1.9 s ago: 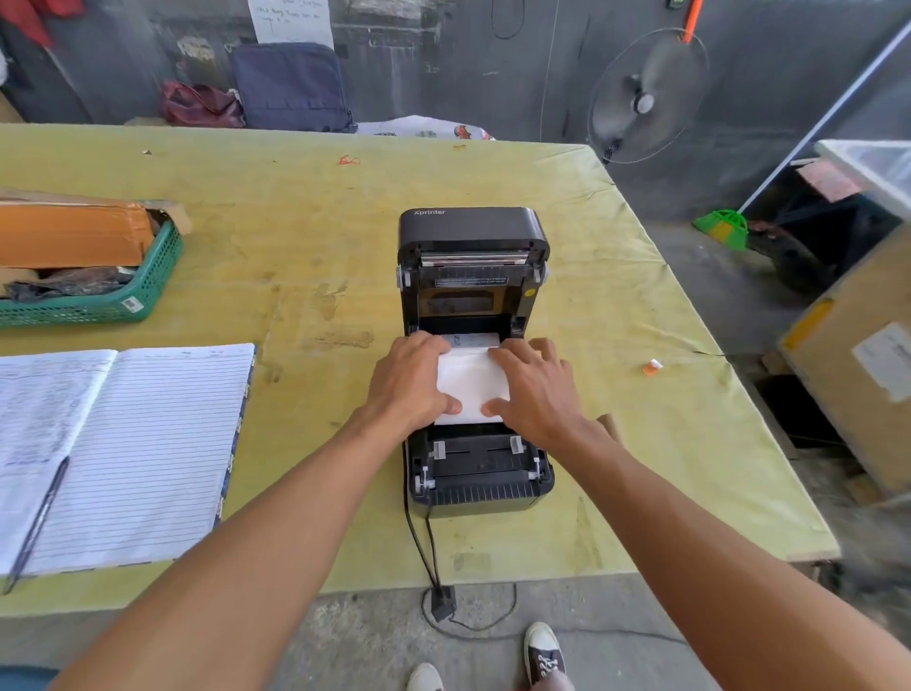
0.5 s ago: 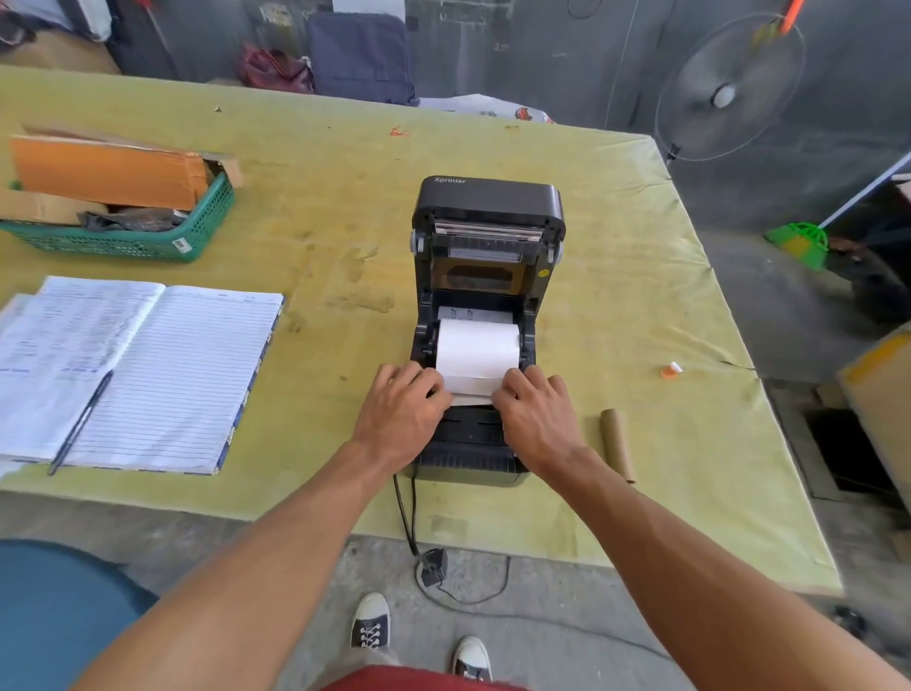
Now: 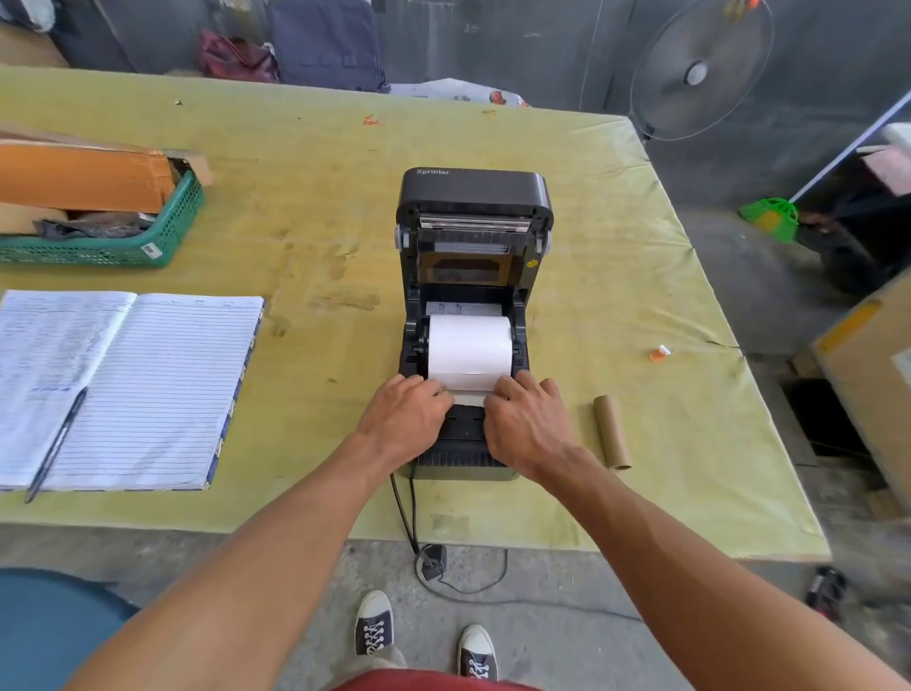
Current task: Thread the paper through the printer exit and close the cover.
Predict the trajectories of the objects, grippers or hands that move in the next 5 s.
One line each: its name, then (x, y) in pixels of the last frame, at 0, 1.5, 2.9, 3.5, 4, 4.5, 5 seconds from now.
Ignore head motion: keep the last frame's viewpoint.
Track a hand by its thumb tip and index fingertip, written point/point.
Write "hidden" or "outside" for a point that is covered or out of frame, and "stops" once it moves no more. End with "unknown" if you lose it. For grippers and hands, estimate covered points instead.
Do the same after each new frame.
white label paper roll: (468, 352) (469, 354) (470, 388) (474, 400) (477, 403) (482, 407) (461, 422)
left hand: (435, 399)/(441, 407) (437, 405)/(440, 419) (418, 445)/(426, 467) (432, 436)/(432, 446) (400, 472)/(421, 471) (430, 475)/(451, 429) (430, 504)/(450, 455)
right hand: (492, 408)/(496, 417) (493, 411)/(487, 412) (508, 470)/(502, 462) (506, 439)/(496, 447) (502, 461)/(502, 466) (494, 496)/(490, 436) (487, 509)/(479, 457)

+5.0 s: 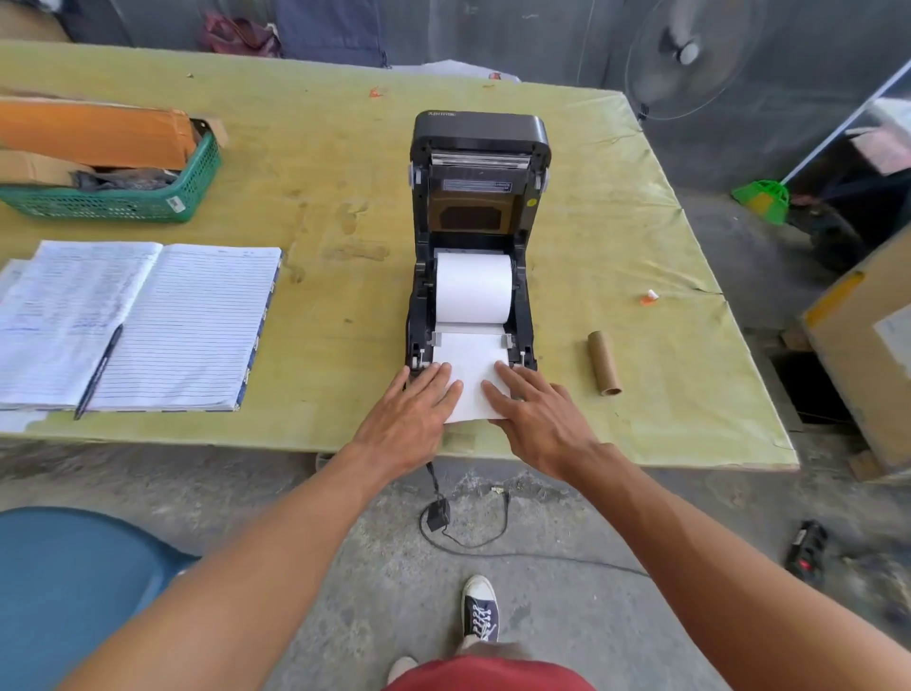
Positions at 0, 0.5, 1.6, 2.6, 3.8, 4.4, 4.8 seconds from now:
white label paper roll: (473, 306) (472, 301) (472, 414) stops
black label printer cover: (478, 165) (478, 165) (482, 164) (476, 279) (475, 298) stops
left hand: (441, 413)/(458, 371) (449, 372)/(432, 403) (430, 99)/(400, 131) (423, 268)/(414, 297) (421, 331)/(403, 357) (424, 331)/(411, 346) (424, 327)/(411, 345)
right hand: (491, 415)/(484, 374) (496, 379)/(491, 367) (545, 108)/(560, 137) (536, 258)/(536, 300) (524, 333)/(533, 354) stops

